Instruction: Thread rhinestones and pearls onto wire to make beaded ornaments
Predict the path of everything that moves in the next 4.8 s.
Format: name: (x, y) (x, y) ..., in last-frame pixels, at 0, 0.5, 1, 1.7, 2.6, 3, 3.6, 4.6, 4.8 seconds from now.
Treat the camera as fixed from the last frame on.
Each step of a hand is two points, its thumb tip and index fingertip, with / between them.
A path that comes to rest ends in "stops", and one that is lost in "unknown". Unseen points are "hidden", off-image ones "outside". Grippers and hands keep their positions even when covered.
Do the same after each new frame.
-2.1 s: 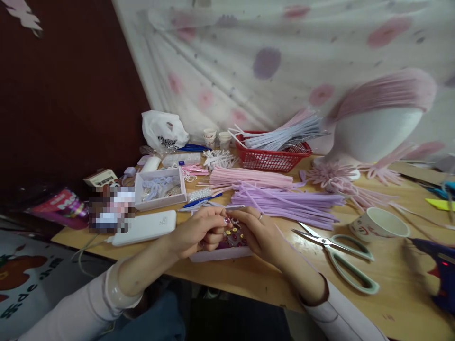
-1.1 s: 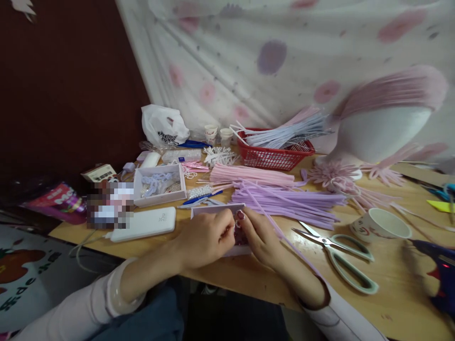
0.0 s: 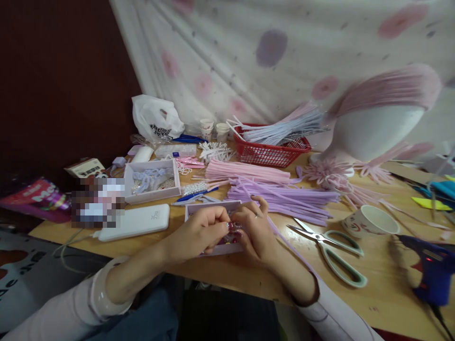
small pearl ring ornament on wire: (231, 226) (232, 229) (234, 232) (237, 227) (233, 232) (237, 225) (235, 220) (232, 216) (232, 214)
left hand: (233, 226)/(224, 231) (231, 236)/(222, 242) (236, 232)/(228, 239) (237, 228)/(226, 233) (235, 231)/(223, 235) (234, 223)/(224, 231) (233, 223)/(228, 230) (226, 219)/(232, 214) (229, 218)/(234, 211)
right hand: (234, 228)/(229, 226) (236, 220)/(244, 239) (240, 227)/(239, 233) (239, 224)/(239, 231) (237, 229)/(235, 237) unknown

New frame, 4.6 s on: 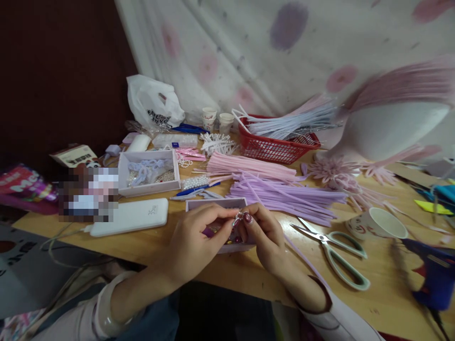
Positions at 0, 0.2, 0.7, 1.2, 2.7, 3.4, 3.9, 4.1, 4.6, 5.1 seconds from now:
small pearl ring ornament on wire: (239, 217) (239, 215) (242, 224) (239, 218) (226, 227) (224, 226) (225, 227) (225, 227) (219, 221) (162, 208)
blue pen: (198, 189) (198, 189) (198, 189) (198, 189) (198, 189) (198, 189) (198, 189) (198, 189) (198, 189) (188, 191)
left hand: (231, 219)/(239, 215) (235, 219)/(242, 211) (238, 223)/(243, 221) (233, 218)/(242, 217) (223, 226)/(225, 240) (219, 226)/(222, 238) (222, 226)/(223, 239) (221, 226)/(224, 237) (210, 221)/(217, 230) (160, 204)/(165, 217)
right hand: (246, 216)/(243, 226) (246, 213)/(244, 224) (247, 213)/(247, 230) (243, 208)/(239, 221) (235, 229)/(229, 234) (233, 230)/(226, 234) (232, 231)/(226, 233) (232, 232)/(227, 234) (245, 212)/(236, 214) (200, 187)/(200, 189)

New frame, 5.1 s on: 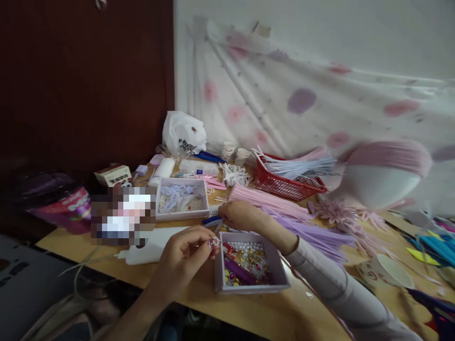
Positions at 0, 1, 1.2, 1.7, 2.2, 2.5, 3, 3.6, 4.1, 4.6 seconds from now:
small pearl ring ornament on wire: (215, 242) (214, 242) (230, 235) (267, 247) (269, 239) (265, 224) (265, 219) (264, 224) (267, 223) (262, 227)
blue pen: (213, 220) (233, 206) (289, 208) (310, 239) (300, 237) (293, 236) (286, 255) (282, 261) (286, 251) (282, 246)
left hand: (214, 238)/(218, 252) (213, 240)/(215, 248) (230, 234)/(231, 241) (266, 248)/(267, 263) (265, 240)/(271, 236) (263, 226)/(266, 219) (268, 222)/(258, 215) (264, 226)/(257, 220) (275, 228)/(266, 217) (274, 231)/(262, 221)
right hand: (226, 217)/(223, 219) (233, 210)/(230, 209) (276, 212)/(272, 208) (309, 246)/(308, 239) (308, 242)/(304, 238) (298, 239)/(302, 242) (277, 251)/(287, 254) (277, 251)/(281, 256) (284, 247)/(287, 250) (281, 243)/(279, 248)

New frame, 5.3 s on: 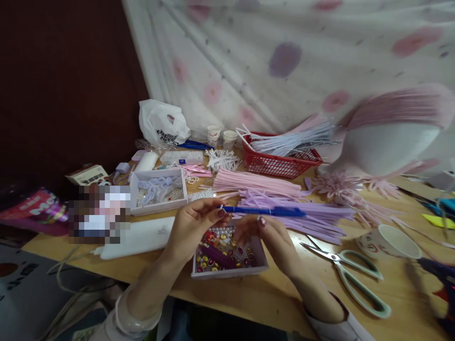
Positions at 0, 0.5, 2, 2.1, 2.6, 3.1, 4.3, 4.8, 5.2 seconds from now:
small pearl ring ornament on wire: (222, 207) (258, 225) (173, 206) (172, 206) (208, 223) (247, 243) (253, 231) (250, 222) (243, 230)
blue pen: (264, 211) (259, 225) (228, 201) (223, 201) (216, 202) stops
left hand: (228, 209)/(225, 203) (258, 230)/(265, 216) (177, 204)/(187, 203) (175, 201)/(190, 199) (203, 227)/(217, 201) (236, 232)/(248, 214) (247, 230)/(246, 223) (238, 223)/(245, 216) (233, 220)/(250, 216)
right hand: (255, 221)/(238, 232) (258, 206)/(258, 218) (233, 190)/(230, 191) (227, 196)/(223, 196) (214, 226)/(216, 247) (247, 241)/(245, 244) (258, 234)/(253, 232) (263, 228)/(254, 226) (257, 233)/(252, 235)

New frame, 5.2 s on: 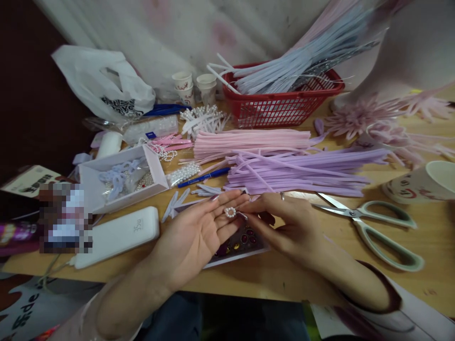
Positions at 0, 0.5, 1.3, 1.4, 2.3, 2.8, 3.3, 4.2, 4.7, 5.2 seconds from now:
small pearl ring ornament on wire: (230, 212) (231, 211) (231, 222) (231, 222) (238, 214) (278, 163) (242, 209) (183, 239) (156, 285) outside
white and green scissors: (358, 217) (358, 217) (358, 217) (358, 217) (358, 217) (358, 217) (358, 217) (364, 220) (335, 262) hidden
left hand: (218, 200)/(239, 191) (226, 210)/(237, 190) (222, 203)/(234, 190) (222, 202)/(234, 190) (226, 209)/(229, 195) (220, 210)/(229, 203) (250, 208)/(241, 196) (195, 249)/(198, 235) (147, 302)/(178, 287) outside
right hand: (250, 213)/(242, 217) (249, 215)/(244, 221) (240, 225)/(258, 233) (240, 226)/(260, 233) (245, 214)/(255, 221) (280, 181)/(290, 194) (251, 211)/(254, 216) (383, 234)/(366, 227) unknown

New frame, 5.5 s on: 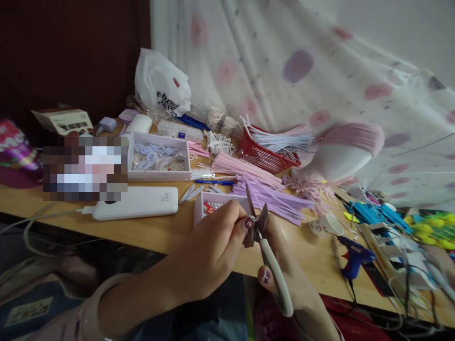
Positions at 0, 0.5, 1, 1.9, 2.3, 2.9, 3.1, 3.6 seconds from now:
small pearl ring ornament on wire: (252, 223) (248, 221) (251, 223) (255, 219) (252, 219) (249, 216) (252, 218) (259, 234)
white and green scissors: (262, 241) (256, 238) (259, 240) (269, 238) (306, 228) (320, 247) (325, 255) (274, 246)
left hand: (249, 219)/(249, 236) (243, 220)/(243, 235) (246, 223)/(247, 236) (248, 219)/(252, 232) (252, 215)/(254, 232) (248, 215)/(250, 226) (250, 215)/(256, 231) (268, 231)/(268, 240)
right hand: (262, 272)/(249, 231) (256, 266)/(246, 233) (256, 267)/(247, 233) (258, 245)/(264, 236) (293, 232)/(307, 229) unknown

